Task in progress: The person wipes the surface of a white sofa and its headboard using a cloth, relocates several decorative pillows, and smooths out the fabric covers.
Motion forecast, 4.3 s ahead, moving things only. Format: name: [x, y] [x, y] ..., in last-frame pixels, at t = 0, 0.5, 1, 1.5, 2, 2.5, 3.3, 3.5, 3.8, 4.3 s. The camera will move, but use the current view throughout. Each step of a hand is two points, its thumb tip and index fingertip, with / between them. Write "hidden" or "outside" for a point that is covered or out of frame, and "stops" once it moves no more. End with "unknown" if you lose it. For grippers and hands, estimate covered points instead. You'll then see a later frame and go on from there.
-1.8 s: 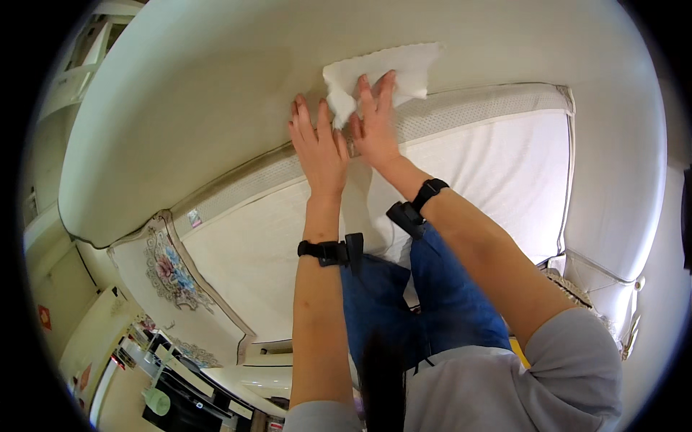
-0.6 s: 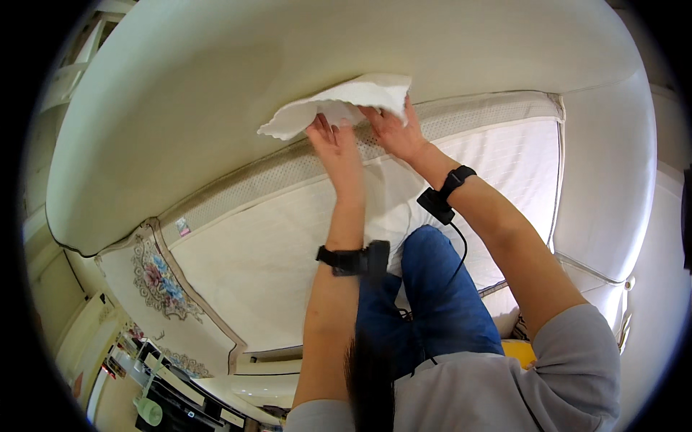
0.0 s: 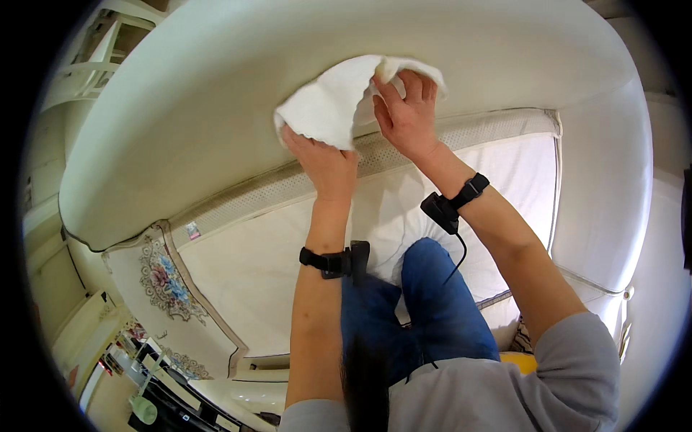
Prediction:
white cleaning cloth: [348, 92] [352, 64] [257, 10] [338, 8] [339, 142] [289, 116] [140, 59] [197, 21] [301, 2] [381, 122]
left hand: [343, 129]/[327, 110] [349, 88]/[323, 58] [266, 39]/[233, 23] [332, 57]/[325, 21] [336, 165]/[334, 139] [284, 146]/[267, 122] [169, 96]/[134, 88] [221, 63]/[180, 43] [293, 67]/[257, 30] [357, 149]/[355, 126]
right hand: [379, 101]/[376, 81] [377, 65]/[387, 48] [281, 46]/[277, 5] [340, 49]/[350, 5] [356, 160]/[350, 143] [315, 130]/[305, 114] [167, 98]/[149, 65] [234, 52]/[212, 15] [331, 43]/outside [389, 138]/[397, 115]

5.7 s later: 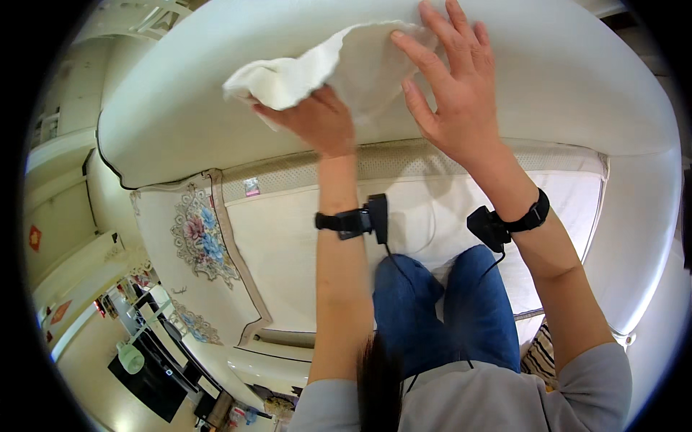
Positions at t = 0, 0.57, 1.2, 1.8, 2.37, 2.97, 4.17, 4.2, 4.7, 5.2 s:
white cleaning cloth: [324, 73] [338, 136] [312, 138] [317, 36] [346, 18] [305, 19] [292, 145] [302, 144] [204, 118] [135, 146]
left hand: [324, 81]/[289, 64] [351, 138]/[325, 138] [341, 129]/[327, 113] [375, 52]/[320, 9] outside [308, 16]/outside [304, 143]/[280, 138] [304, 144]/[280, 141] [236, 95]/[178, 109] [137, 132]/[115, 148]
right hand: [417, 83]/[398, 41] [412, 133]/[393, 107] [392, 131]/[378, 99] [440, 27]/outside [496, 1]/outside [485, 7]/outside [294, 41]/[270, 2] [296, 41]/[271, 1] [310, 39]/outside [178, 86]/[160, 66]

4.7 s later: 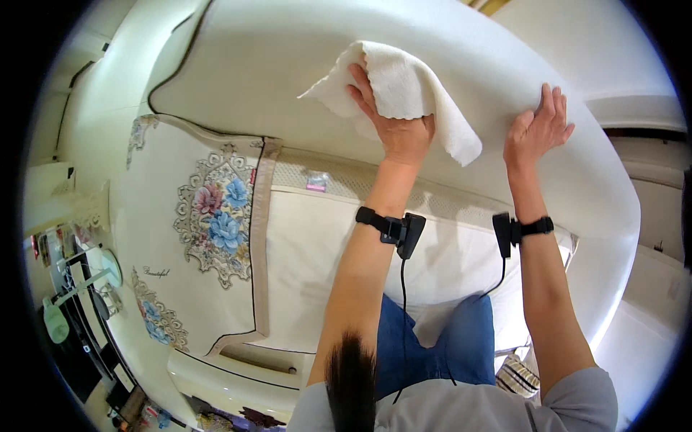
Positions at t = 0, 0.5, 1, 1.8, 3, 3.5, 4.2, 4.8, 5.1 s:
white cleaning cloth: [395, 89] [269, 44] [224, 109] [344, 163] [453, 195] [503, 191] [501, 196] [528, 205] [535, 203]
left hand: [438, 96]/[387, 58] [287, 31]/[233, 22] [272, 89]/[239, 83] [384, 156]/[367, 144] [461, 206]/[447, 206] [497, 197]/[489, 184] [502, 198]/[497, 186] [530, 211]/[532, 195] [533, 212]/[535, 195]
right hand: [526, 113]/[544, 84] [422, 43]/[424, 10] [429, 45]/[429, 12] [420, 41]/[432, 8] [451, 228]/[446, 224] [492, 197]/[492, 188] [494, 194]/[496, 189] [520, 198]/[527, 192] [527, 196]/[533, 191]

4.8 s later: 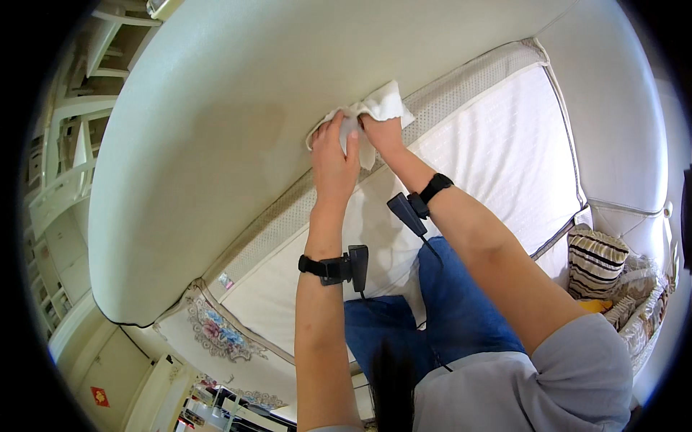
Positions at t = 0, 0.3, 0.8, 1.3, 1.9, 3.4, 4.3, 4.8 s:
white cleaning cloth: [365, 116] [365, 108] [275, 95] [145, 179] [122, 230] [211, 255] [100, 220] [335, 208]
left hand: [356, 134]/[340, 112] [357, 133]/[339, 111] [268, 159]/[237, 126] [175, 266]/[152, 263] [151, 226]/[115, 252] [215, 238]/[207, 252] [124, 233]/[103, 240] [329, 248]/[328, 228]
right hand: [359, 112]/[360, 95] [357, 106]/[355, 92] [255, 121]/[245, 83] [131, 222]/[111, 220] [116, 212]/[107, 218] [118, 251]/[101, 246] [306, 217]/[286, 191] [394, 237]/[399, 197]

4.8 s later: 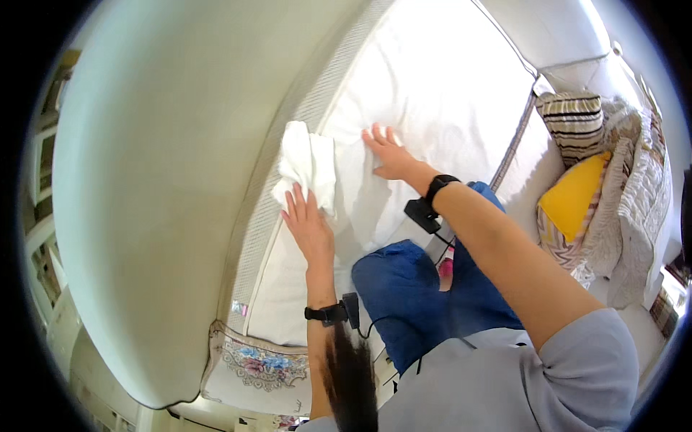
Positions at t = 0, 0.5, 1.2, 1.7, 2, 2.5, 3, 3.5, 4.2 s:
white cleaning cloth: [307, 167] [294, 173] [372, 219] [305, 319] [388, 269] [343, 283] [360, 291] [393, 266] [342, 297]
left hand: [320, 210]/[309, 189] [336, 211]/[308, 191] [386, 245]/[382, 239] [313, 331]/[304, 326] [413, 275]/[414, 273] [368, 289]/[361, 290] [362, 303]/[349, 307] [386, 285]/[379, 275] [354, 316]/[340, 315]
right hand: [378, 173]/[364, 132] [374, 171]/[358, 132] [370, 155]/[360, 120] [410, 219]/[393, 192] [411, 217]/[392, 191] [409, 213]/[392, 189] stops

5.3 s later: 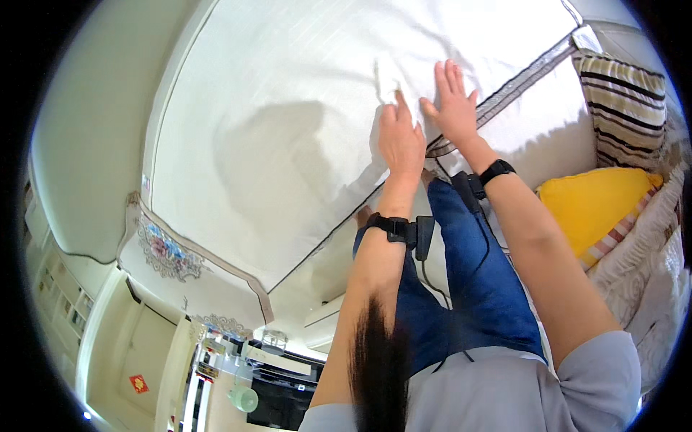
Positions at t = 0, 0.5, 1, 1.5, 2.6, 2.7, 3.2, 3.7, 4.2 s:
white cleaning cloth: [391, 86] [430, 57] [443, 12] [395, 7] [473, 8] [480, 8] [481, 17] outside [506, 52]
left hand: [406, 125]/[388, 91] [438, 85]/[428, 69] [451, 27]/outside [319, 54]/[300, 33] [391, 41]/[383, 14] [398, 40]/[390, 10] [465, 32]/[463, 0] [500, 3]/outside [486, 45]/[492, 12]
right hand: [423, 99]/[439, 64] [451, 67]/[454, 53] [463, 21]/[472, 8] [372, 25]/[376, 10] [476, 23]/[472, 12] [487, 25]/[485, 14] [479, 32]/[485, 5] outside [495, 51]/[505, 43]

